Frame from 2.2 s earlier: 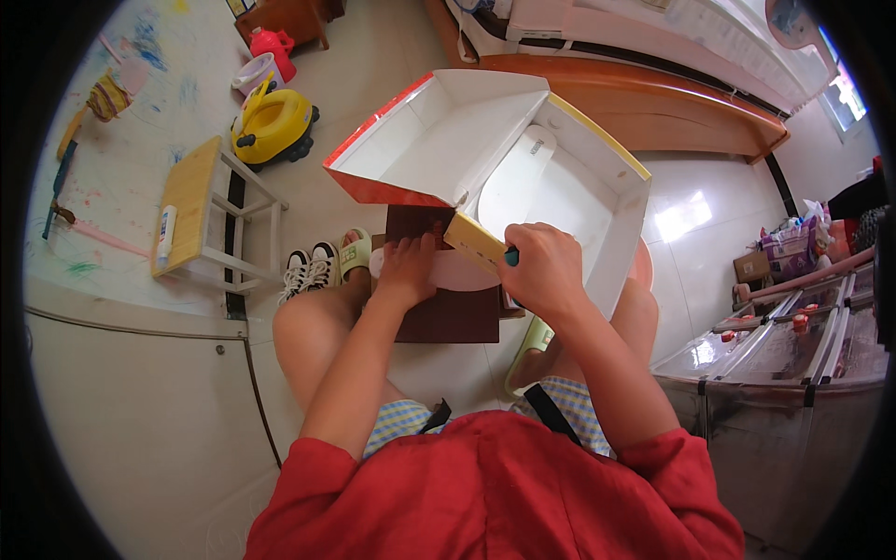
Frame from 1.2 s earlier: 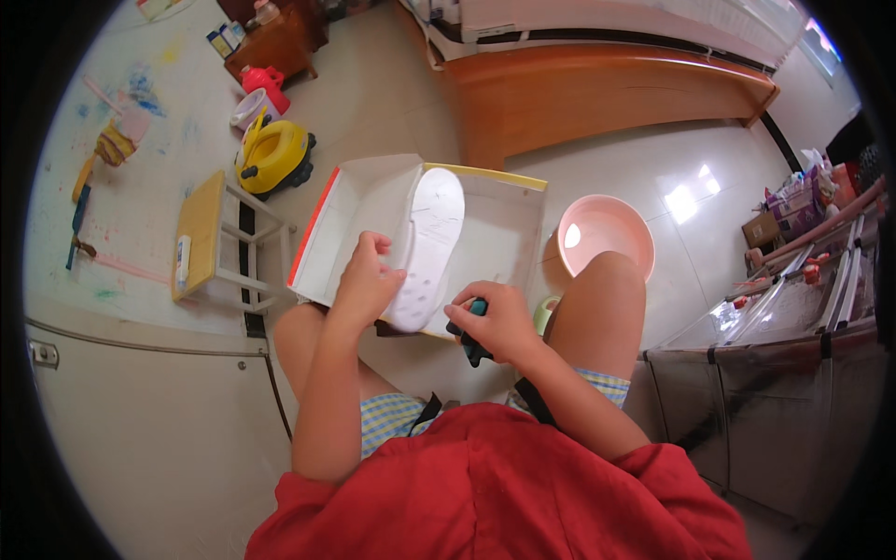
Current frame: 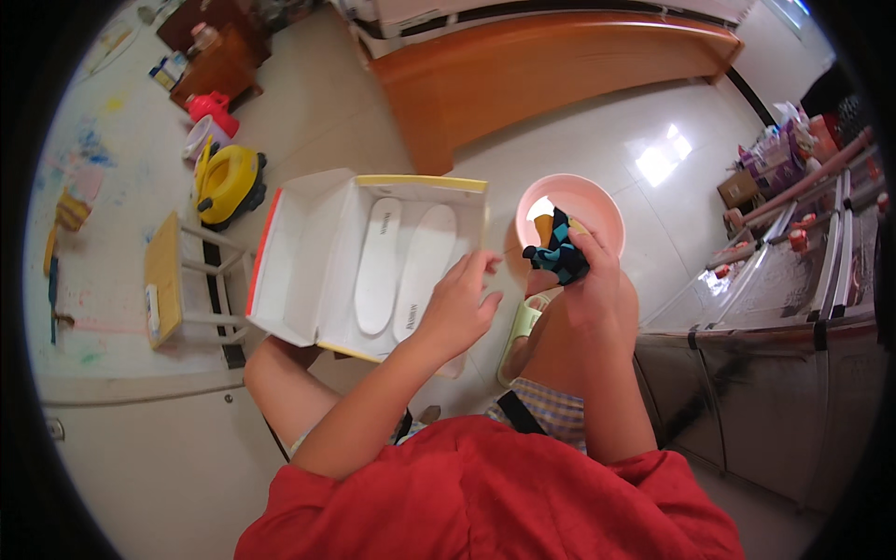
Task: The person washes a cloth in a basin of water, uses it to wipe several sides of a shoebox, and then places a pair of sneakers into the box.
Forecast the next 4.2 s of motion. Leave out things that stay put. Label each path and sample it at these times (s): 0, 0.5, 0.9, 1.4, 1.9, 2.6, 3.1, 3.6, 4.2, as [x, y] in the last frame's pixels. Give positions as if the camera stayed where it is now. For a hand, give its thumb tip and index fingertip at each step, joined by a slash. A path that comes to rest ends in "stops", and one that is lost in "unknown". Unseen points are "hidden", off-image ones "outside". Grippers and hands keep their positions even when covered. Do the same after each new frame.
teal and black patterned cloth: [557, 249] [597, 213] [558, 245] [552, 245] [537, 239] [537, 249] [548, 249] [534, 244] [546, 255]
left hand: [500, 296]/[498, 269] [585, 215]/[584, 218] [549, 252]/[552, 228] [547, 238]/[538, 239] [539, 230]/[543, 237] [539, 225]/[545, 234] [545, 253]/[540, 249] [534, 231]/[530, 240] [540, 255]/[543, 235]
right hand: [575, 230]/[569, 218] [599, 205]/[607, 196] [570, 248]/[579, 232] [558, 253]/[564, 246] [544, 232]/[550, 237] [539, 237]/[543, 240] [560, 249]/[568, 245] [542, 244]/[543, 250] [557, 257]/[565, 248]

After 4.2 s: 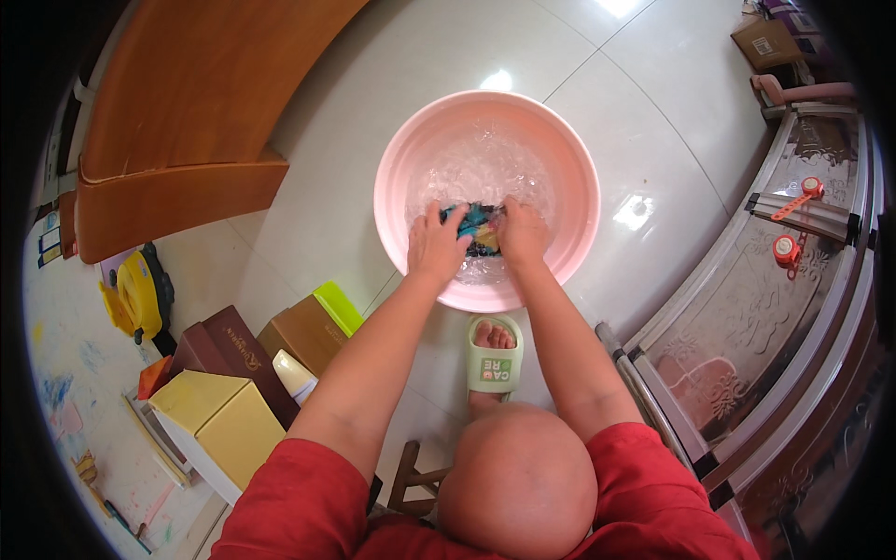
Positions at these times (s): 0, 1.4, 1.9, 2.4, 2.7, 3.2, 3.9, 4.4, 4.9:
teal and black patterned cloth: [477, 228] [485, 217] [497, 222] [503, 211] [504, 207] [510, 217] [504, 221] [472, 212] [474, 199]
left hand: [466, 234]/[462, 199] [476, 234]/[473, 219] [480, 210]/[476, 221] [479, 206]/[460, 195] [545, 231]/[486, 197] [535, 259]/[496, 220] [497, 224]/[483, 179] [472, 221]/[461, 189] [471, 216]/[462, 201]
right hand: [498, 221]/[508, 201] [493, 215]/[492, 214] [502, 200]/[486, 185] [492, 191]/[489, 176] [485, 190]/[485, 217] [497, 197]/[495, 228] [539, 170]/[503, 175] [499, 202]/[502, 188] [506, 205]/[504, 186]

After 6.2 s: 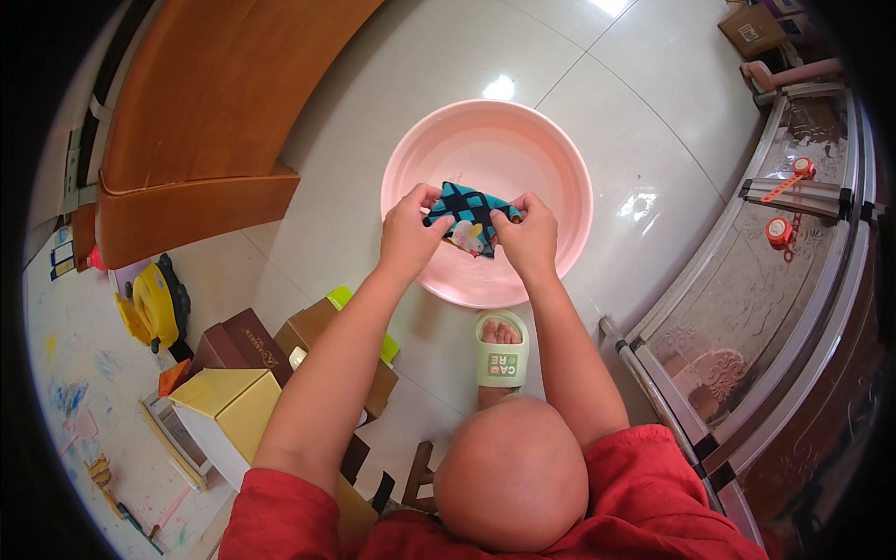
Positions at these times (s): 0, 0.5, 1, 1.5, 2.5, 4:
teal and black patterned cloth: [470, 218] [489, 214] [464, 230] [429, 258] [481, 235] [384, 262]
left hand: [448, 221]/[440, 199] [470, 222]/[454, 201] [460, 250]/[457, 227] [448, 275]/[453, 269] [474, 188]/[486, 177] [411, 329]/[322, 243]
right hand: [493, 213]/[508, 213] [502, 201]/[505, 201] [472, 251]/[472, 213] [453, 247]/[458, 236] [462, 244]/[490, 231] [405, 289]/[389, 214]

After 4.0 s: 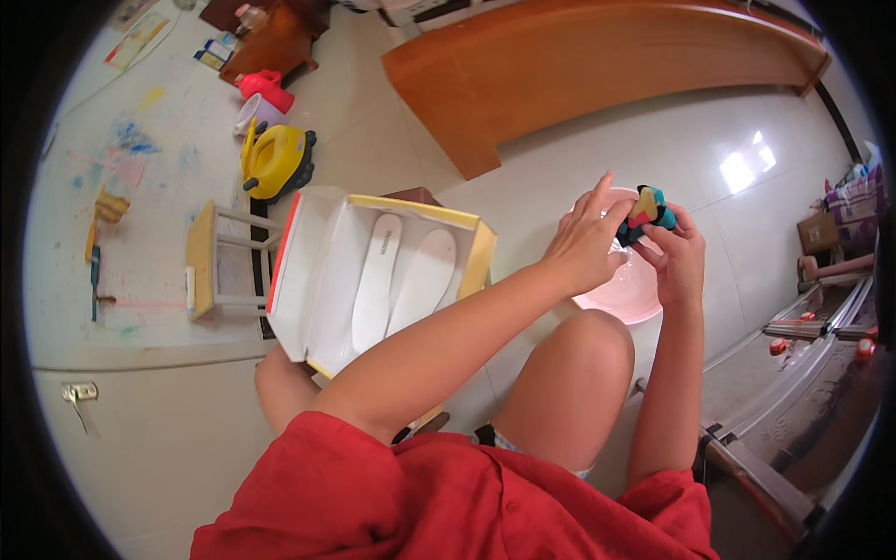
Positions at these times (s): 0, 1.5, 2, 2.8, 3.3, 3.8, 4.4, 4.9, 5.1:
teal and black patterned cloth: [645, 216] [309, 374] [358, 348] [280, 337] [204, 366] [353, 490] [411, 445] [445, 268] [454, 269]
black and white sneaker: hidden [314, 311] [314, 311] [269, 331] [204, 326] [307, 287] [344, 292] stops
black and white sneaker: hidden [243, 343] [312, 305] [242, 314] [145, 357] [209, 447] [279, 432] [375, 316] [386, 314]
left hand: [626, 254]/[623, 193] [250, 383]/[248, 381] [329, 346]/[320, 340] [279, 358]/[270, 355] [221, 383]/[210, 382] [295, 340]/[279, 338] [399, 367]/[362, 304] [421, 343]/[373, 303] [422, 339]/[372, 302]
right hand: [655, 226]/[655, 202] [290, 352]/[306, 358] [348, 335]/[354, 319] [272, 329]/[274, 316] [185, 343]/[189, 325] [272, 395]/[328, 407] [335, 395]/[384, 382] [396, 236]/[421, 225] [408, 237]/[430, 225]

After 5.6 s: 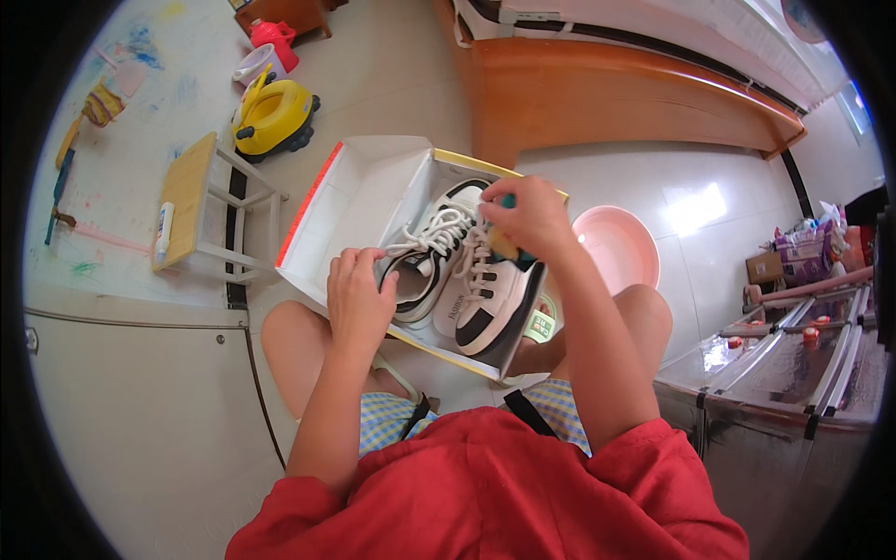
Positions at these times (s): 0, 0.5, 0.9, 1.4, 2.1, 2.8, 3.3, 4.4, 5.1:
orange and yellow shoebox: [420, 249] [420, 249] [420, 249] [420, 249] [420, 249] [420, 249] [392, 227] [485, 257] [489, 257]
teal and black patterned cloth: [507, 241] [480, 249] [461, 255] [465, 274] [472, 305] [446, 327] [406, 348] [508, 363] [496, 351]
black and white sneaker: [496, 287] [499, 247] stops
left hand: [394, 274]/[385, 254] [400, 276]/[390, 277] [402, 284]/[383, 267] [418, 290]/[396, 251] [411, 312]/[388, 273] [329, 291]/[302, 288] [327, 289]/[313, 267] [487, 331]/[511, 306] [466, 346]/[475, 288]
right hand: [484, 213]/[488, 205] [417, 269]/[425, 253] [414, 267]/[415, 262] [432, 265]/[445, 249] [461, 281]/[471, 264] [434, 297]/[437, 280] [385, 317]/[383, 293] [522, 297]/[520, 312] [492, 304]/[497, 305]

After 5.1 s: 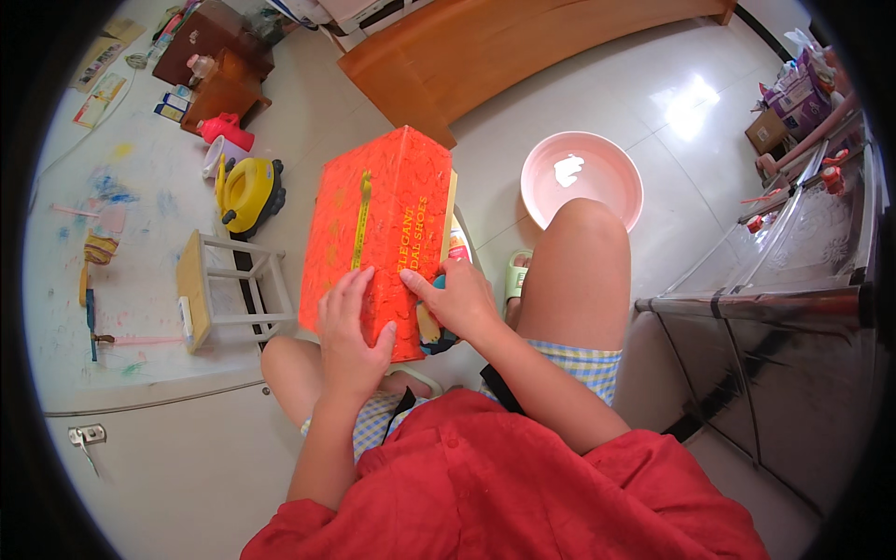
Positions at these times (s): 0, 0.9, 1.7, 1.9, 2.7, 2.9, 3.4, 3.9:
orange and yellow shoebox: [381, 238] [335, 259] stops
white insole: [320, 225] [320, 225] [320, 225] [320, 225] [320, 225] [320, 225] [320, 225] [342, 263]
teal and black patterned cloth: [434, 322] [391, 277] [389, 259] [398, 288] [390, 331] [378, 331] [367, 302] [340, 280]
black and white sneaker: hidden [353, 248] [362, 245] [359, 246] [347, 235] [343, 243] [331, 260] [307, 254]
left hand: [385, 325]/[362, 270] [365, 305]/[325, 272] [380, 288]/[340, 252] [372, 288]/[330, 247] [350, 270]/[313, 258] [333, 271]/[315, 257] [396, 300]/[384, 288] [416, 277]/[404, 256]
right hand: [404, 278]/[427, 278] [372, 253]/[369, 242] [371, 238]/[376, 225] [368, 260]/[389, 256] [362, 325]/[371, 273] [358, 314]/[362, 271] [336, 258]/[360, 257] [307, 224]/[337, 225]

